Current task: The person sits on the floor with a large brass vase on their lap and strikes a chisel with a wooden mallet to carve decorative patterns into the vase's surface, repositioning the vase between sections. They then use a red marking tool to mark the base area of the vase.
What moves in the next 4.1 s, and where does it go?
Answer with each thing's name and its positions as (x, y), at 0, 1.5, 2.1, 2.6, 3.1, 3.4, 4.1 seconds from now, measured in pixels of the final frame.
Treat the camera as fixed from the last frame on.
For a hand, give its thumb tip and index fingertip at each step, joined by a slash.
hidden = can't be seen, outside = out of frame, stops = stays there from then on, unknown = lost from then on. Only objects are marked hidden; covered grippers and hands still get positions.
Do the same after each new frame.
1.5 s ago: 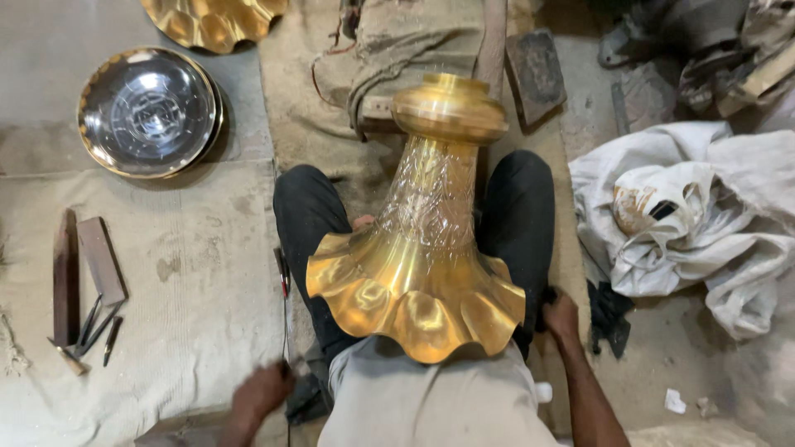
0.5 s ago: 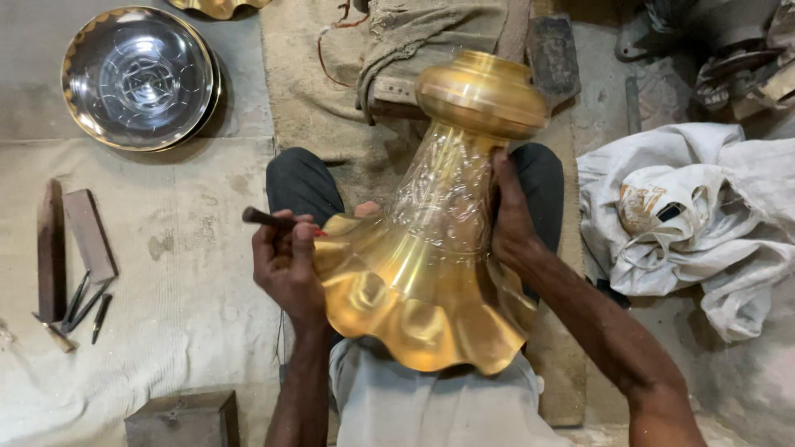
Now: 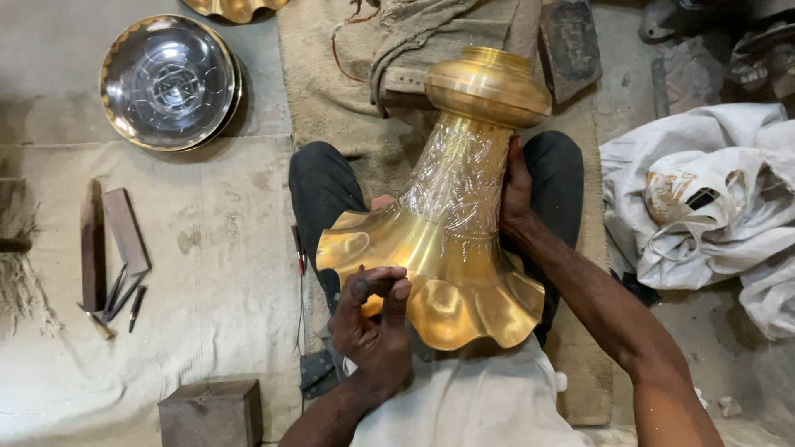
large engraved brass vase: (450, 205) (445, 205) (445, 205) (445, 205) (445, 205) (448, 201) (451, 186)
dark chisel with red tip: (370, 283) (292, 211) (265, 212) (251, 257) (397, 246) (530, 189) (578, 285)
left hand: (403, 280)/(391, 272) (322, 218)/(278, 187) (288, 213)/(238, 197) (270, 255)/(253, 246) (392, 272)/(388, 243) (398, 292)/(374, 244) (331, 238)/(330, 201)
right hand: (519, 138)/(480, 133) (532, 186)/(530, 183) (541, 186)/(538, 182) (567, 58)/(539, 62) (462, 275)/(452, 244) (497, 188)/(514, 160) (566, 287)/(546, 243)

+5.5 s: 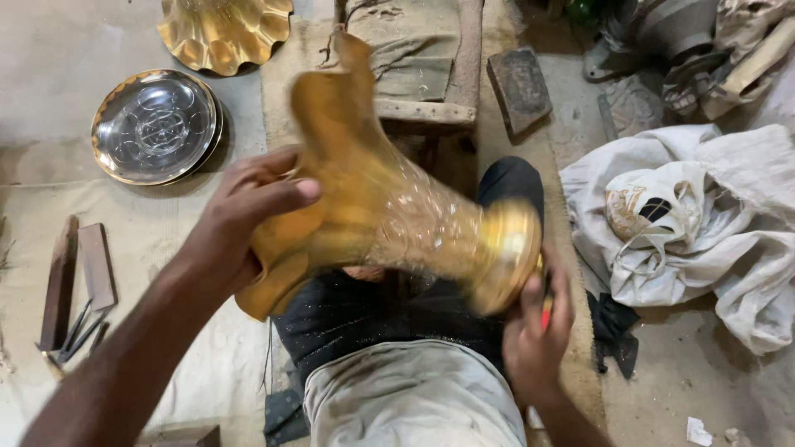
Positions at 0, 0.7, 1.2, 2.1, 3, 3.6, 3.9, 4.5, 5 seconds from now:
large engraved brass vase: (379, 211) (362, 240) (346, 231) (341, 231) stops
dark chisel with red tip: (545, 298) (479, 326) (472, 297) (482, 240) (438, 257) (449, 262) (450, 261) (456, 268) (444, 270)
wooden mallet stick: hidden (532, 299) (532, 299) (532, 299) (534, 272) (549, 238) (540, 211) (567, 224) (519, 233)
left hand: (311, 185)/(322, 153) (374, 168)/(359, 169) (313, 162)/(319, 155) (322, 140)/(296, 99) (441, 286)/(437, 255) (442, 283)/(453, 250) (441, 283)/(448, 253) (444, 289)/(455, 263) (439, 290)/(446, 252)
right hand: (543, 279)/(537, 246) (478, 318)/(470, 299) (470, 291)/(457, 275) (491, 281)/(474, 223) (515, 291)/(539, 267) (554, 273)/(558, 247) (555, 237)/(556, 210) (554, 235)/(561, 216) (560, 232)/(555, 211)

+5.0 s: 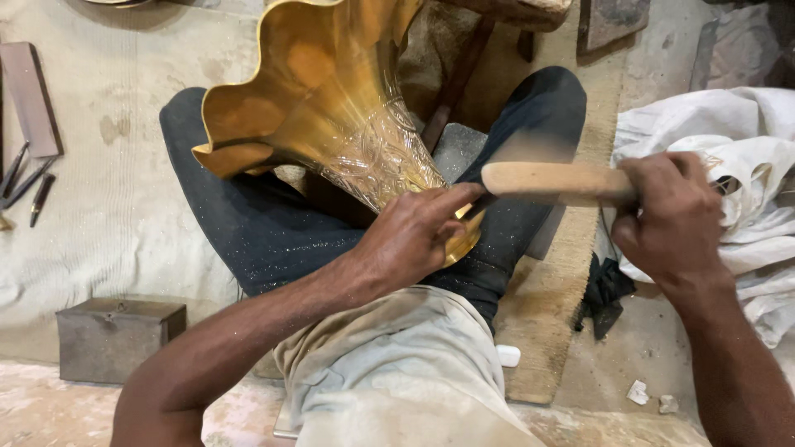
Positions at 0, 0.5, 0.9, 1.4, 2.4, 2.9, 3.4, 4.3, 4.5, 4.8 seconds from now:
large engraved brass vase: (354, 130) (354, 127) (352, 130) (349, 130) (345, 128) (344, 134) (337, 139) stops
dark chisel with red tip: (475, 209) (477, 208) (469, 212) (474, 221) (454, 225) (449, 237) (446, 229) (439, 238) (449, 254) (438, 247)
wooden mallet stick: (578, 184) (648, 190) (600, 182) (656, 191) (683, 162) (585, 228) (596, 211) (613, 228) (602, 249) (593, 224)
left hand: (462, 229)/(485, 188) (460, 226)/(489, 198) (443, 235)/(482, 194) (448, 237)/(481, 207) (422, 243)/(451, 211) (433, 244)/(475, 227) (415, 240)/(450, 214) (416, 251)/(441, 226) (418, 257)/(454, 238) (410, 256)/(439, 229)
right hand: (622, 193)/(633, 167) (613, 194)/(638, 170) (627, 184)/(641, 178) (620, 207)/(637, 184) (623, 205)/(629, 211) (624, 217)/(644, 210) (652, 226)/(649, 197) (620, 229)/(635, 214) (622, 227)/(635, 216) (629, 234)/(638, 204)

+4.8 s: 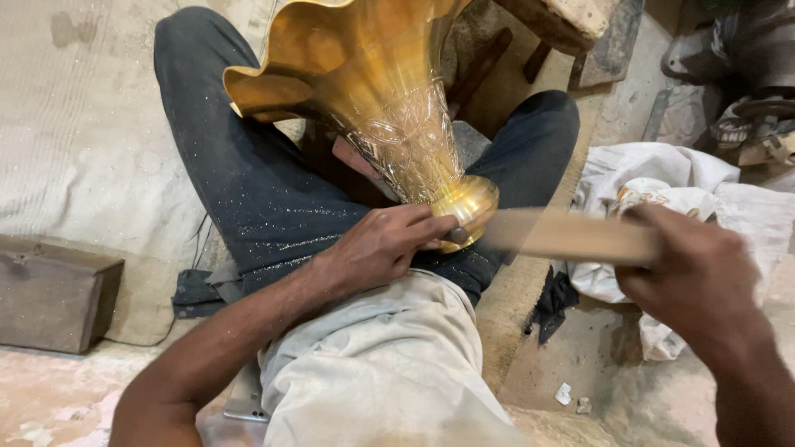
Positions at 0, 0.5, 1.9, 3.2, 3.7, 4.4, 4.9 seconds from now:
large engraved brass vase: (388, 112) (389, 110) (388, 108) (392, 107) (404, 104) stops
dark chisel with red tip: (450, 235) (432, 242) (423, 250) outside (516, 155) (507, 172) (513, 178)
wooden mallet stick: (581, 237) (555, 246) (574, 302) (542, 194) (554, 200) (557, 203) (575, 195)
left hand: (417, 240)/(457, 217) (411, 245)/(452, 228) (397, 252)/(430, 237) outside (505, 183)/(502, 169) (490, 205)/(507, 161) (491, 200)/(519, 166)
right hand: (613, 249)/(626, 225) (617, 249)/(625, 232) (597, 275)/(611, 234) (514, 224)/(522, 193) (536, 246)/(558, 221) (554, 248)/(572, 227) (571, 241)/(574, 236)

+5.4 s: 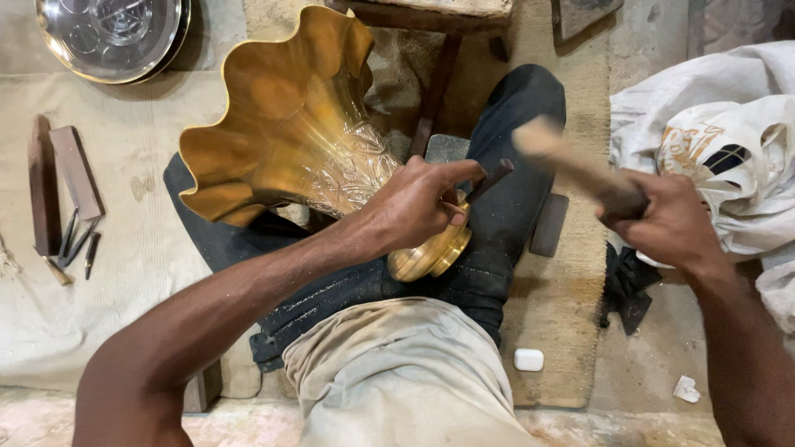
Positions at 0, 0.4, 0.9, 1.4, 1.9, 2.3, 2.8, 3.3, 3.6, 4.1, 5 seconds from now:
large engraved brass vase: (333, 151) (334, 152) (331, 154) (331, 156) (329, 157) (330, 156) (326, 155) (328, 159) (325, 160) (329, 166) (332, 171)
dark chisel with red tip: (486, 185) (467, 173) (468, 178) (478, 191) (464, 189) (461, 205) (460, 192) (465, 204) (450, 207) (470, 209) (457, 221)
wooden mallet stick: (584, 171) (582, 159) (597, 128) (640, 113) (571, 164) (577, 181) (592, 158) (678, 140) (580, 176) (601, 177) (687, 144)
left hand: (459, 208)/(483, 174) (457, 212)/(464, 165) (456, 211)/(467, 169) (453, 216)/(474, 181) (448, 216)/(464, 182) (452, 223)/(473, 188) (441, 223)/(457, 189) (445, 231)/(460, 194) (439, 231)/(453, 194) (444, 238)/(467, 202) (431, 246)/(464, 216)
right hand: (601, 214)/(607, 209) (612, 206)/(612, 193) (598, 184)/(605, 176) (614, 197)/(603, 188) (608, 186)/(616, 177) (607, 193)/(613, 188) (622, 183)/(634, 177) (623, 194)/(633, 184) (635, 196)/(627, 179) (597, 194)/(621, 196) (618, 178)/(624, 165)

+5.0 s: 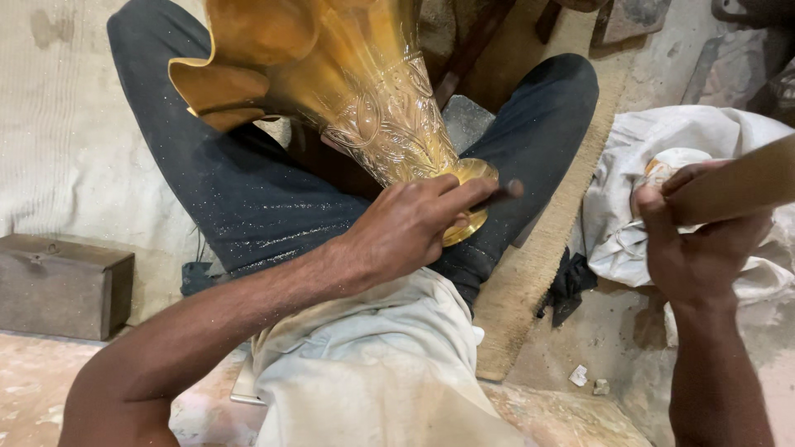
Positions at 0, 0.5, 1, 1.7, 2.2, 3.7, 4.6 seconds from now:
dark chisel with red tip: (494, 197) (491, 207) (472, 210) (474, 221) (462, 209) (443, 224) (430, 233)
wooden mallet stick: (730, 186) (701, 200) (595, 199) (604, 223) (669, 212) (582, 262) (572, 286)
left hand: (455, 216)/(507, 196) (449, 220)/(498, 195) (443, 222)/(481, 192) (436, 223)/(489, 207) (430, 218)/(466, 198) (422, 231)/(447, 208) (409, 231)/(435, 218)
right hand: (649, 198)/(665, 189) (656, 208)/(669, 204) (679, 195)/(687, 183) (670, 215)/(679, 207) (662, 214)/(665, 197) (632, 254)/(650, 240) (605, 265)/(628, 247)

